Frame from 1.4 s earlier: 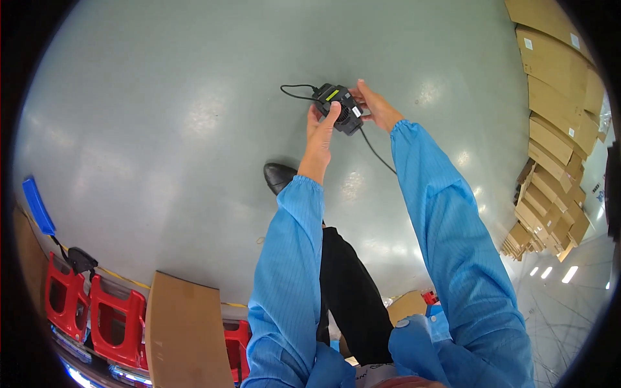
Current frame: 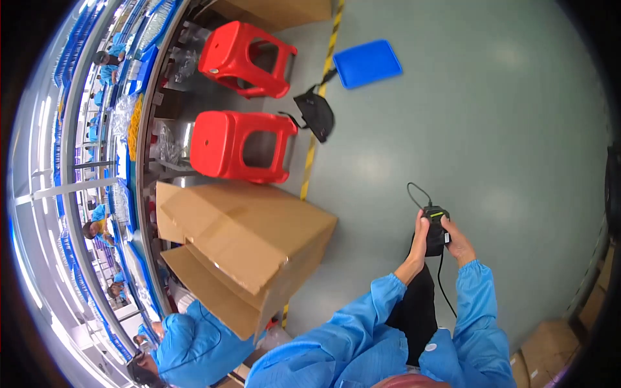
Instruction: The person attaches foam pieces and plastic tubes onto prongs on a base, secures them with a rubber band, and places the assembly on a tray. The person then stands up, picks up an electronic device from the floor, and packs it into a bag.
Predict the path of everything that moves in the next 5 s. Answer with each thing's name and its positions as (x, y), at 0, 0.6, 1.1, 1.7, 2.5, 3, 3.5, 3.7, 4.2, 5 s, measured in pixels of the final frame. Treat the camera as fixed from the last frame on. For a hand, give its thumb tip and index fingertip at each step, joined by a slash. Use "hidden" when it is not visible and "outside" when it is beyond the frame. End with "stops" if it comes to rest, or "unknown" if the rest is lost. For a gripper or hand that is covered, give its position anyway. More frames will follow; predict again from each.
black electronic device with cable: (435, 229) (340, 55) (333, 49) (374, 84) (396, 110) (398, 110) (386, 84) (365, 57) (221, 31) (214, 58)
black waist bag: (315, 114) (315, 114) (315, 114) (350, 95) (362, 84) (369, 88) (356, 73) (315, 60) (242, 69) (231, 63)
blue plastic tray: (368, 64) (368, 64) (368, 64) (368, 64) (368, 64) (365, 69) (346, 62) (305, 55) (240, 69) (231, 66)
left hand: (422, 217)/(423, 209) (342, 82)/(345, 88) (322, 119)/(309, 125) (345, 91)/(345, 92) (365, 83)/(368, 78) (358, 82)/(359, 67) (329, 81)/(327, 80) (296, 83)/(295, 83) (252, 86)/(250, 91) (254, 87)/(256, 97)
right hand: (445, 215)/(437, 211) (380, 59)/(376, 67) (363, 48)/(360, 56) (392, 80)/(388, 86) (410, 103)/(405, 107) (409, 98)/(403, 105) (401, 82)/(395, 87) (388, 60)/(383, 66) (254, 30)/(255, 36) (231, 65)/(242, 63)

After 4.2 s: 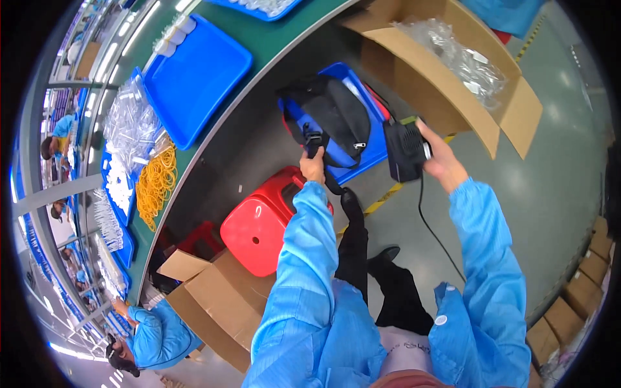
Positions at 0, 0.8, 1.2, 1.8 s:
black electronic device with cable: (407, 149) (311, 95) (315, 88) (223, 54)
blue plastic tray: (335, 122) (325, 115) (329, 108) (329, 108)
left hand: (329, 146)/(320, 146) (336, 170)/(329, 186) (356, 134)/(349, 140) (127, 152)/(134, 112)
right hand: (424, 123)/(412, 126) (324, 99)/(338, 95) (326, 111)/(341, 77) unknown

